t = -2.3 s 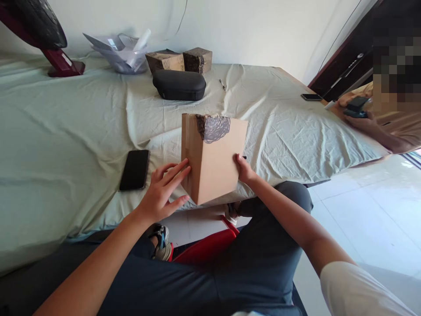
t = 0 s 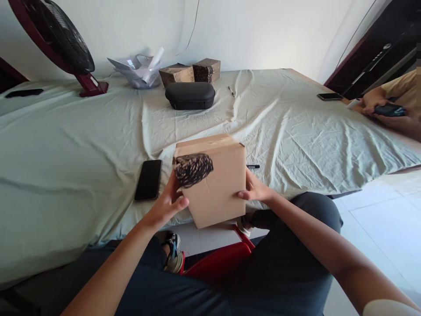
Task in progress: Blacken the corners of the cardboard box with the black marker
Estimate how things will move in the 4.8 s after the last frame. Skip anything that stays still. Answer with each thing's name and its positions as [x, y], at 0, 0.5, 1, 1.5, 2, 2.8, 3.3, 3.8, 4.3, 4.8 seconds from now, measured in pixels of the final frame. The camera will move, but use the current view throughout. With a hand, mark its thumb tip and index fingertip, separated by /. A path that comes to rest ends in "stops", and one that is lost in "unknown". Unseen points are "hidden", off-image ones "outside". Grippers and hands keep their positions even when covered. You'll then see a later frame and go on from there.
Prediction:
cardboard box with blackened corner: [210, 180] [208, 173] [212, 175] [191, 177] [189, 177] [190, 173] [191, 171] [185, 168] [173, 161] [180, 167]
black marker: [252, 167] [252, 167] [244, 166] [240, 165] [241, 164] [252, 168] [248, 165] [247, 162] [265, 175] [264, 182]
left hand: [185, 199]/[182, 161] [180, 191]/[176, 151] [188, 199]/[177, 149] [182, 177]/[173, 159] [180, 183]/[169, 162] [188, 189]/[163, 152] [191, 191]/[165, 155] [187, 182]/[148, 145] [197, 184]/[153, 142] [209, 191]/[168, 149]

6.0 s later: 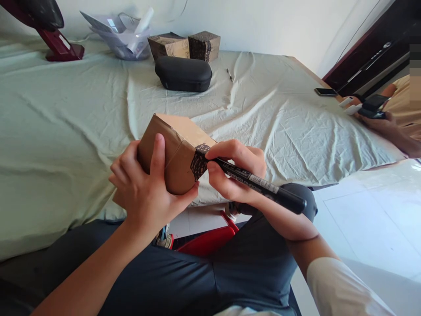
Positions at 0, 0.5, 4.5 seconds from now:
cardboard box with blackened corner: [172, 154] [174, 155] [170, 144]
black marker: [257, 183] [261, 154] [229, 155]
left hand: [193, 179]/[160, 136] [193, 183]/[162, 136] [176, 176]/[138, 138]
right hand: [211, 162]/[208, 167] [208, 150]/[214, 154] [217, 150]/[216, 149]

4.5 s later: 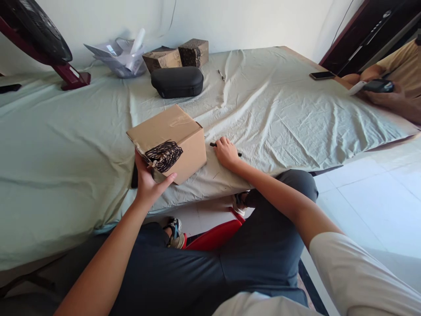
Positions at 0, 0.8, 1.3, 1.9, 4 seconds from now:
cardboard box with blackened corner: [170, 146] [170, 145] [185, 153] [189, 139] [194, 129]
black marker cap: [213, 145] [218, 152] [221, 152] hidden hidden
black smartphone: [135, 176] [135, 176] [135, 176] [138, 157] [153, 171]
left hand: [178, 174]/[141, 144] [178, 174]/[140, 143] [146, 156]/[161, 153] [150, 153]/[140, 153] [164, 169]/[150, 163]
right hand: [215, 147]/[214, 146] [211, 152]/[215, 147] [207, 168]/[197, 143] [203, 168]/[216, 133] [209, 158]/[218, 129]

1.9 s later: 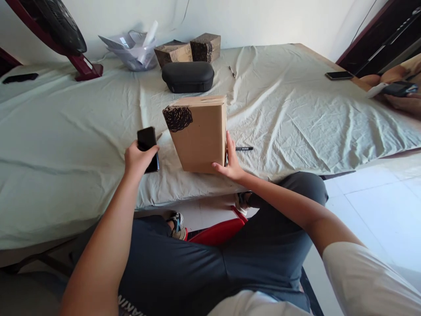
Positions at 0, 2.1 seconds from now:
cardboard box with blackened corner: [198, 134] [203, 124]
black smartphone: [149, 149] [160, 164]
left hand: [158, 147]/[149, 146] [171, 163]/[157, 156]
right hand: [210, 165]/[225, 130] [217, 154]/[227, 126]

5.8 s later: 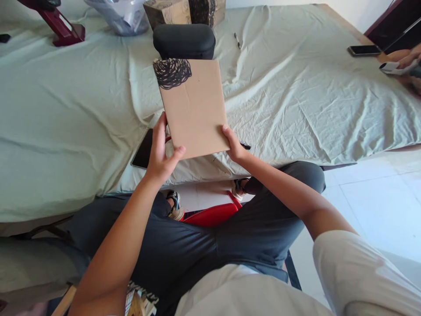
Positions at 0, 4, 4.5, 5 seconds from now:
cardboard box with blackened corner: [192, 108] [200, 134] [183, 136] [187, 134]
left hand: [182, 155]/[166, 115] [156, 151]/[161, 124] unknown
right hand: [220, 126]/[207, 119] [239, 126]/[220, 120] [233, 129]/[218, 118] [202, 150]/[201, 124]

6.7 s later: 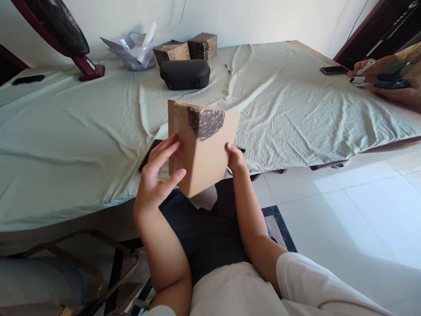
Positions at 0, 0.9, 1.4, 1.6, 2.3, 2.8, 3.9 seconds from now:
cardboard box with blackened corner: [201, 147] [187, 139] [188, 141] [187, 146] [172, 145] [158, 143] [158, 143]
black marker: [241, 150] [241, 150] [241, 150] [241, 150] [228, 139] [229, 144] [225, 147]
black marker cap: hidden hidden hidden hidden [221, 132] [223, 139] [216, 144]
left hand: [185, 170]/[178, 141] [168, 157]/[156, 141] [172, 162]/[169, 136] [184, 166]/[164, 137] [171, 167]/[153, 144] [152, 165]/[149, 151] [153, 164]/[148, 147]
right hand: [222, 142]/[212, 139] [207, 168]/[211, 117] [209, 150]/[216, 115] [219, 133]/[211, 125] [226, 140]/[223, 142] [228, 143]/[225, 151] [221, 145]/[223, 156]

